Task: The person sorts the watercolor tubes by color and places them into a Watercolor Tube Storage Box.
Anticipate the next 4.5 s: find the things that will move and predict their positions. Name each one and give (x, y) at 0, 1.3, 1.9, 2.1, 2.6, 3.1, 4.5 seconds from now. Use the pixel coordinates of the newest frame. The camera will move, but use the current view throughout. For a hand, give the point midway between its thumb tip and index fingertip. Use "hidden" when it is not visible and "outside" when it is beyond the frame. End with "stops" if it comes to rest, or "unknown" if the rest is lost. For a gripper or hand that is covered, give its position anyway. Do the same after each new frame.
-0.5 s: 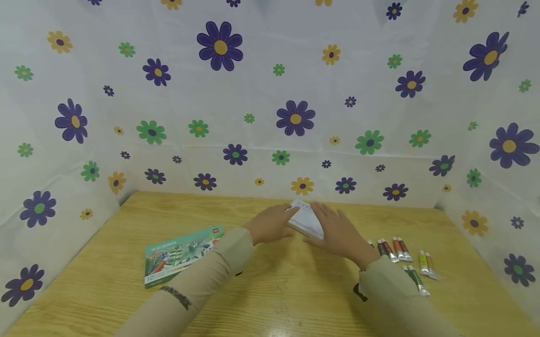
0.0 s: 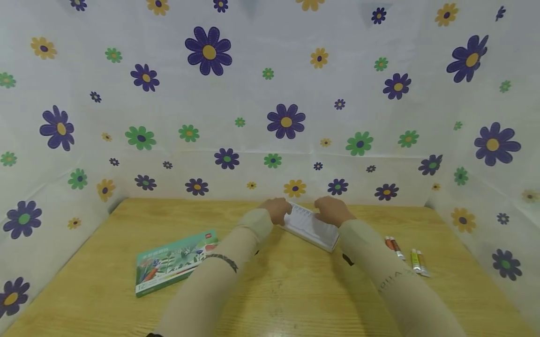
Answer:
white plastic paint tube tray: (309, 227) (307, 225) (306, 231) (306, 235) (303, 250) (301, 272) (298, 287)
left hand: (278, 217) (279, 224) (278, 236) (277, 242) (272, 258) (269, 284) (258, 262)
right hand: (304, 210) (303, 213) (297, 216) (296, 219) (293, 231) (291, 250) (293, 262)

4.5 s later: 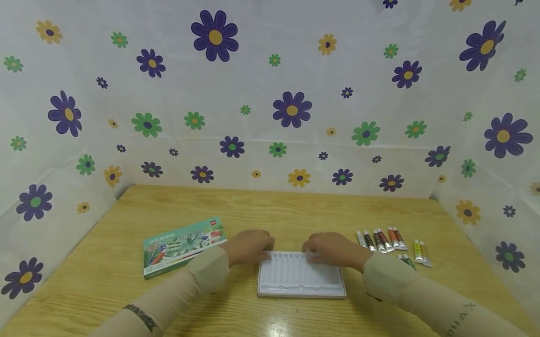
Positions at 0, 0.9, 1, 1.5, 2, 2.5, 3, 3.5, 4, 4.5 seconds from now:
right hand: (296, 251) (305, 248) (305, 248) (305, 248) (304, 248) (309, 246) (335, 222) (369, 213) (404, 227) (417, 240)

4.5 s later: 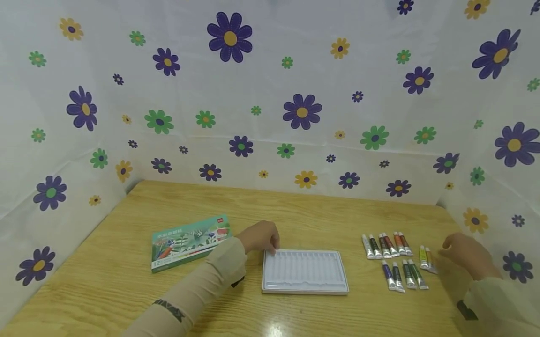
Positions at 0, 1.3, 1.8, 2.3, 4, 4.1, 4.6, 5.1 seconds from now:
ochre yellow paint tube: (429, 259) (429, 259) (429, 259) (430, 258) (437, 258) (437, 259) (428, 241) (372, 238)

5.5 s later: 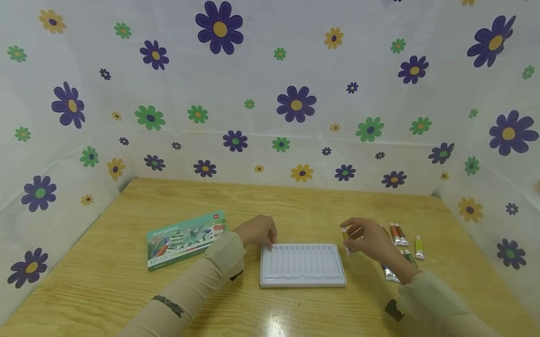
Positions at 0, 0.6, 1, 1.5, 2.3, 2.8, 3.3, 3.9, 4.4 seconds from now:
ochre yellow paint tube: (347, 241) (332, 252) (332, 257) stops
right hand: (330, 230) (317, 242) (316, 246) (316, 249) (316, 251) (319, 252) (319, 251) (315, 257) (317, 256)

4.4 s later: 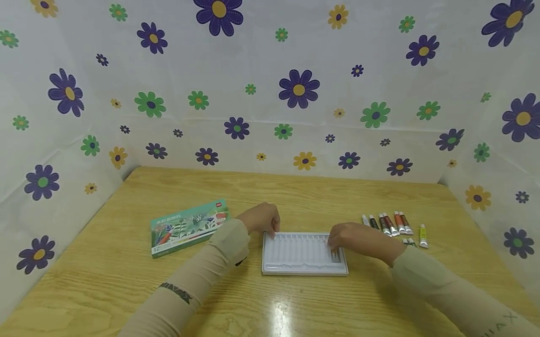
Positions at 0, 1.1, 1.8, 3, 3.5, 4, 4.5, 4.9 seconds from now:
lemon yellow paint tube: (423, 236) (423, 236) (423, 236) (425, 234) (428, 232) (427, 215) (404, 204) (373, 209)
right hand: (319, 245) (332, 226) (403, 216) (406, 233) (409, 231) (405, 209) (383, 197) (355, 204)

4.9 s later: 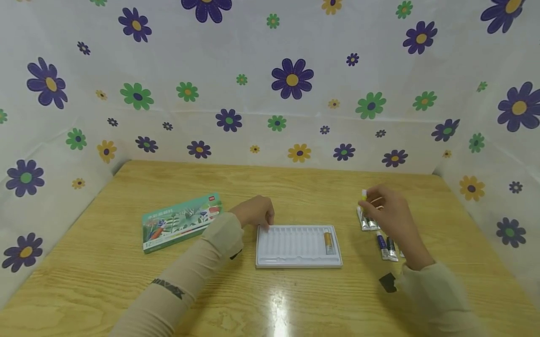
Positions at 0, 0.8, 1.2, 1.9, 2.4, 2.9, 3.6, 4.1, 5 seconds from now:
lemon yellow paint tube: (366, 204) (326, 225) (321, 233) (322, 240) stops
right hand: (349, 198) (311, 214) (308, 222) (307, 232) (309, 227) (310, 229) (309, 237) (311, 225) (349, 205)

